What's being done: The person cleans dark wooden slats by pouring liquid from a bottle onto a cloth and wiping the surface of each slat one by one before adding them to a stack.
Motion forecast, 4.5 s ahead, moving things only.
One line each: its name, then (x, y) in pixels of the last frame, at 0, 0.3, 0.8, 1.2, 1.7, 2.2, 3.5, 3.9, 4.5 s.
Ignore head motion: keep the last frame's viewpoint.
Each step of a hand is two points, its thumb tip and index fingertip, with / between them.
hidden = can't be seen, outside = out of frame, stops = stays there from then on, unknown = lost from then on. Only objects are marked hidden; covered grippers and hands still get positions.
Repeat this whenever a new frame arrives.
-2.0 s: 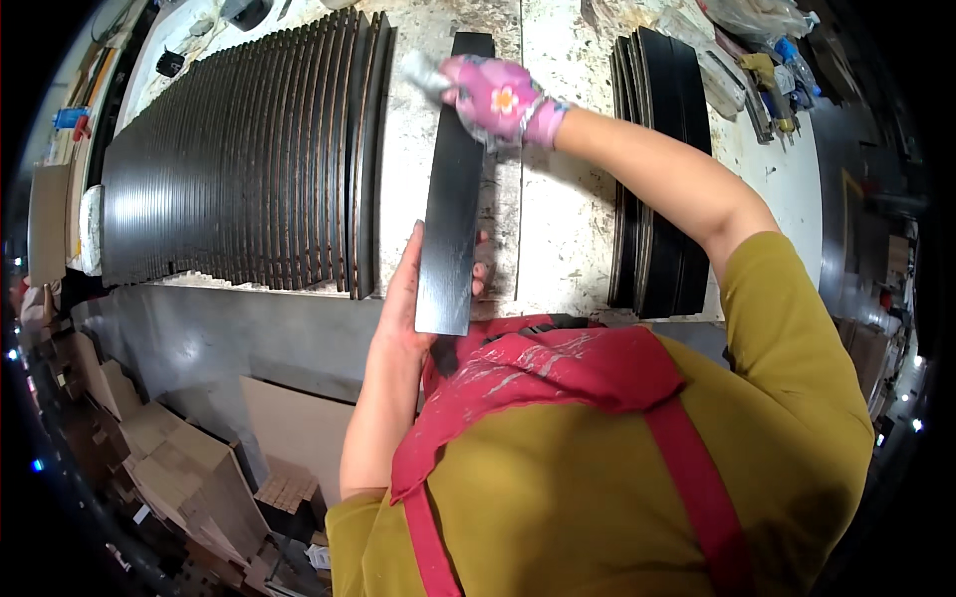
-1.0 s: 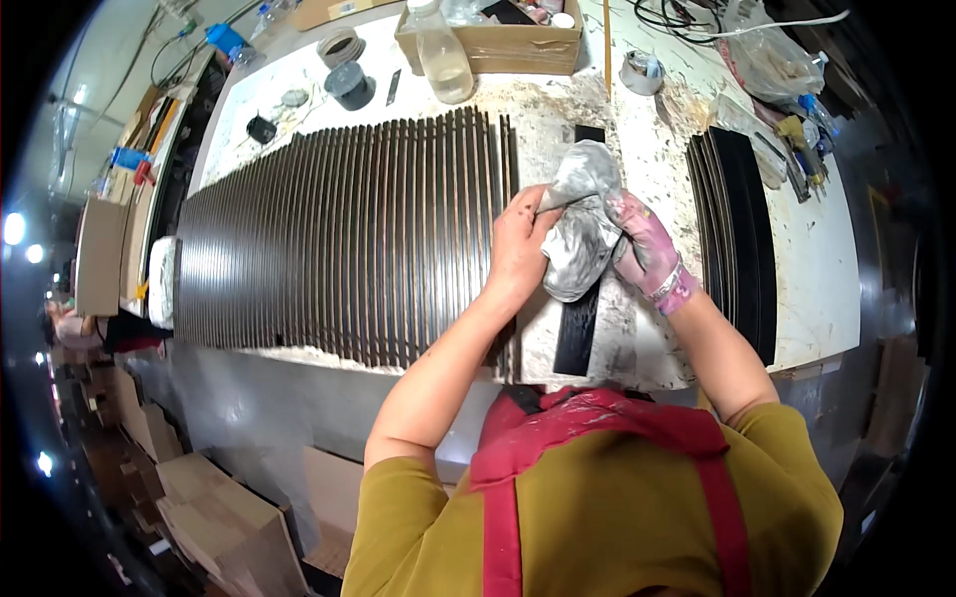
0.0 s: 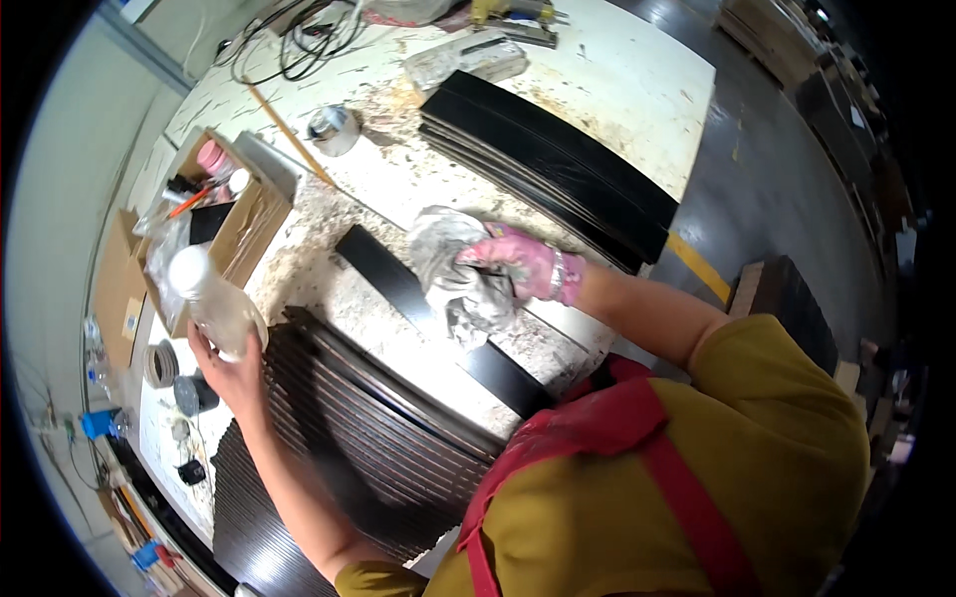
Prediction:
stained white cloth: (456, 281) (440, 287) (464, 310) (482, 295) (474, 324) (475, 289) (433, 321) (405, 294) (482, 342)
clear plastic bottle with white cap: (220, 307) (366, 344) (364, 352) (352, 351) (369, 367) (378, 328) (249, 313) stops
left hand: (249, 331)/(195, 319) (357, 389)/(337, 321) (344, 385)/(367, 319) (327, 378)/(360, 313) (352, 389)/(387, 338) (373, 357)/(365, 299) (547, 395)/(499, 413) (550, 393)/(505, 410) (554, 395)/(506, 424)
right hand: (458, 256)/(440, 255) (433, 251)/(417, 261) (459, 272)/(436, 270) (470, 254)/(459, 276) (458, 280)/(445, 295) (478, 231)/(431, 248) (435, 335)/(414, 323) (389, 313)/(380, 306) (472, 366)/(467, 363)

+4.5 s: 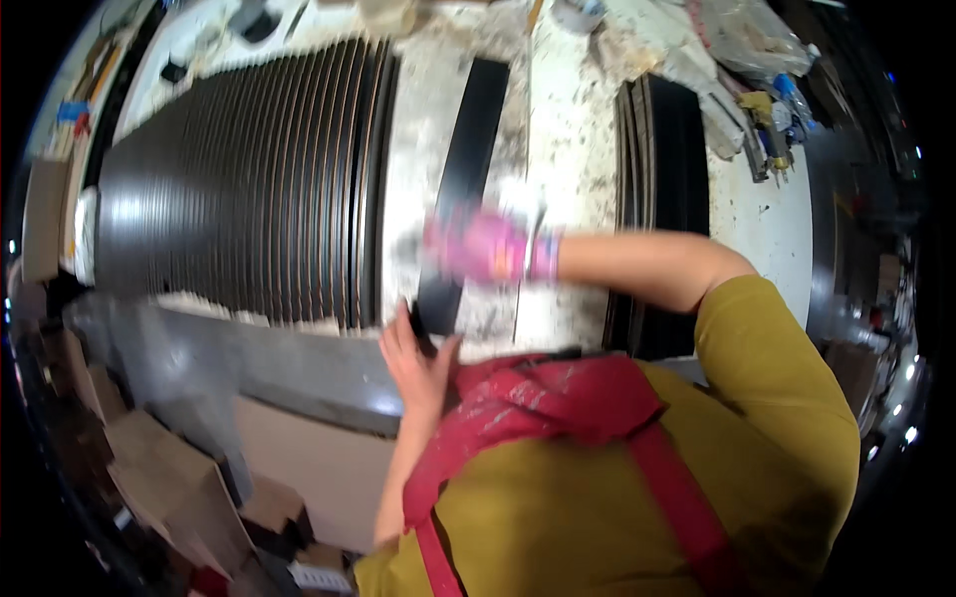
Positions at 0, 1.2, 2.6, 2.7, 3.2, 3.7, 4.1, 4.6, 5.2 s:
dark wooden slat: (463, 191) (501, 190) (433, 239) (429, 252) (432, 248) (426, 235) (434, 218) (445, 190) (325, 200)
stained white cloth: (471, 236) (539, 147) (444, 105) (412, 116) (414, 154) (419, 317) (412, 340) (547, 272) (435, 327)
left hand: (454, 338)/(402, 305) (549, 341)/(554, 302) (397, 359)/(433, 348) (396, 359)/(430, 348) (392, 358)/(426, 350) (393, 341)/(438, 332) (398, 316)/(446, 304) (412, 394)/(451, 360) (399, 376)/(425, 337)
right hand: (443, 239)/(441, 234) (534, 98)/(539, 86) (429, 101)/(426, 92) (421, 127)/(412, 115) (413, 122)/(426, 118) (420, 314)/(398, 308) (440, 328)/(426, 317) (507, 234)/(489, 207) (358, 280)/(349, 238)

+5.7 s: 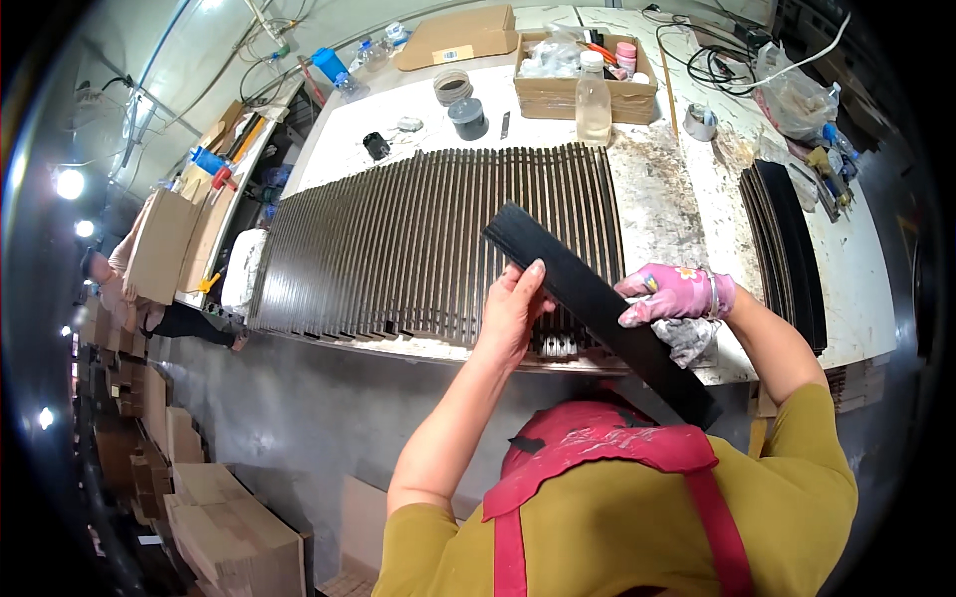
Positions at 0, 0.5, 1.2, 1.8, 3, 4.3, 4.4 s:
dark wooden slat: (600, 309) (548, 234) (487, 222) (479, 214) stops
stained white cloth: (683, 334) (625, 262) (532, 237) (519, 232) stops
thin small stick: hidden hidden hidden hidden (425, 147) (399, 122) (398, 121)
left hand: (536, 261)/(543, 261) (492, 200)/(501, 201) (393, 130)/(393, 130) (407, 133)/(407, 129) (426, 144)/(422, 147) (398, 123)/(396, 121) (394, 120)/(393, 119)
right hand: (621, 322)/(613, 315) (568, 250)/(568, 244) (484, 221)/(507, 227) (477, 212)/(509, 220) (480, 214)/(514, 218) (479, 212)/(505, 221) (478, 212)/(504, 221)

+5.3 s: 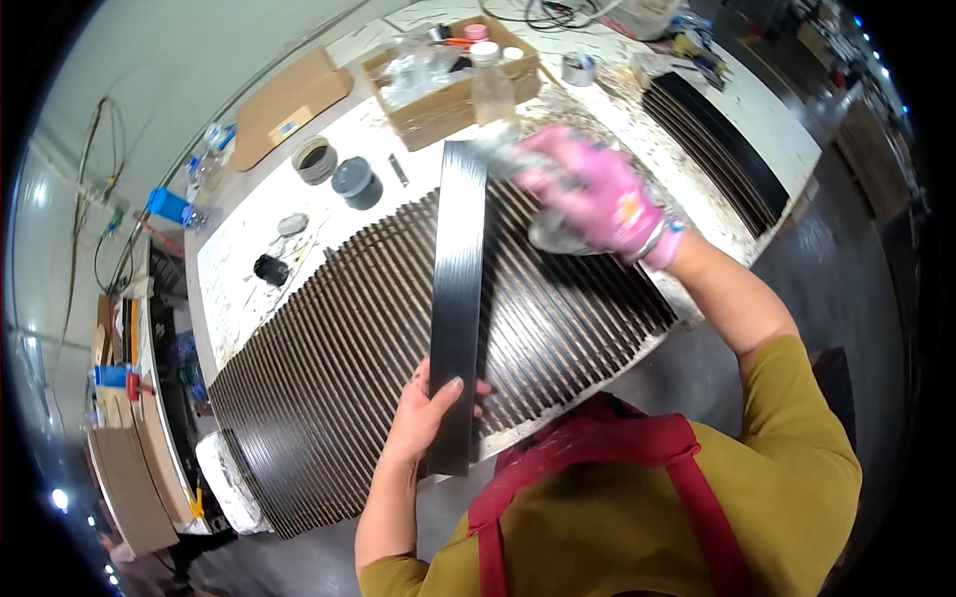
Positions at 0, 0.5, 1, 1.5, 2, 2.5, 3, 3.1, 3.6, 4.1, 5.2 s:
dark wooden slat: (457, 306) (467, 333) (468, 280) (630, 182) (721, 147) (732, 148) (736, 148) (732, 146) (740, 132) stops
stained white cloth: (541, 201) (612, 154) (654, 281) (729, 308) (783, 300) (774, 306) (768, 310) (767, 310) (733, 291) (613, 303) (614, 302)
left hand: (461, 379)/(461, 359) (445, 400)/(471, 393) (442, 284)/(489, 278) (630, 170)/(628, 170) (730, 144)/(716, 130) (749, 171)/(728, 140) (743, 181)/(761, 159) (741, 178)/(755, 161) (619, 168)/(622, 155) (281, 231)/(278, 228) (294, 170)/(296, 159)
right hand: (536, 196)/(516, 165) (589, 117)/(591, 96) (645, 242)/(638, 239) (733, 273)/(723, 273) (790, 275)/(782, 274) (779, 282)/(773, 283) (774, 291)/(767, 292) (772, 291)/(765, 293) (733, 259)/(726, 257) (610, 269)/(608, 266) (615, 265)/(616, 273)

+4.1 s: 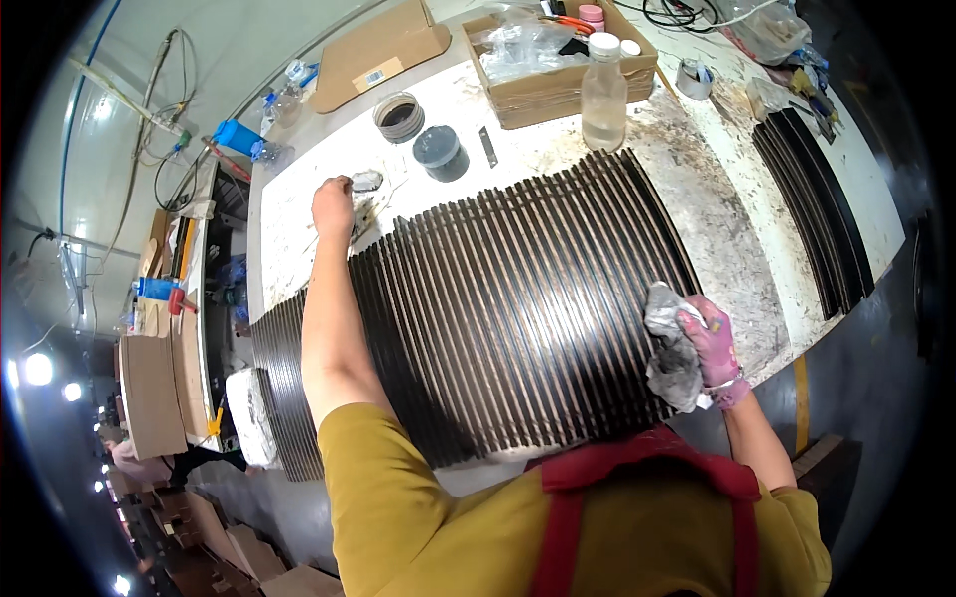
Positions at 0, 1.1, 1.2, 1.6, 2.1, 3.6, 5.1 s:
dark wooden slat: (675, 246) (675, 246) (675, 246) (675, 246) (675, 246) (711, 266) (691, 275)
stained white cloth: (671, 351) (672, 349) (671, 348) (669, 350) (735, 333) (798, 269) (685, 176)
small black and grey pad: hidden (391, 134) (362, 114) (401, 115) (401, 115) hidden hidden
left hand: (349, 188)/(347, 185) (370, 131)/(374, 118) (362, 118)/(353, 105) (386, 113)/(385, 87) (425, 135)/(419, 135) (725, 341)/(700, 303) (708, 381)/(712, 346)
right hand: (679, 315)/(678, 310) (685, 313)/(683, 318) (683, 313)/(681, 318) (681, 317)/(680, 319) (754, 291)/(741, 276) (801, 218)/(790, 217) (656, 196)/(659, 196)

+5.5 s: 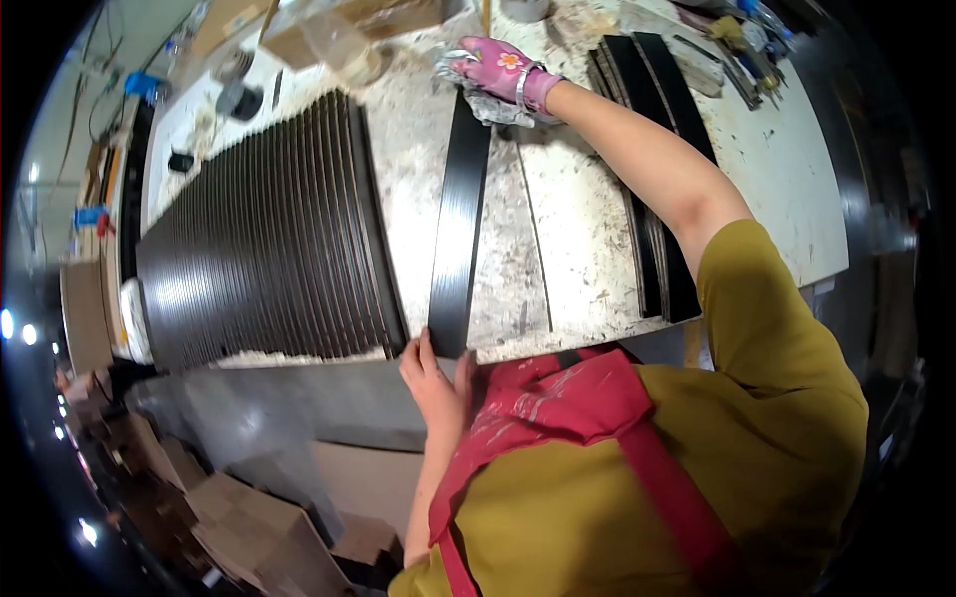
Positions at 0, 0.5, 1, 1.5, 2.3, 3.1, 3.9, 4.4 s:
dark wooden slat: (459, 216) (442, 248) (439, 248) (441, 238) (406, 242) (407, 276) (358, 237) (358, 237)
stained white cloth: (481, 93) (477, 182) (472, 251) (540, 74) (462, 241) (455, 245) (465, 252) (445, 209)
left hand: (463, 354)/(423, 328) (468, 352)/(401, 338) (472, 346)/(404, 332) (469, 348)/(434, 323) (429, 362)/(464, 347) (436, 334)/(469, 324) (405, 284)/(441, 260) (396, 198)/(426, 191)
right hand: (451, 63)/(459, 53) (437, 193)/(435, 191) (435, 269)/(435, 253) (509, 35)/(516, 22) (441, 248)/(432, 239) (437, 280)/(417, 270) (450, 201)/(423, 205) (450, 180)/(433, 169)

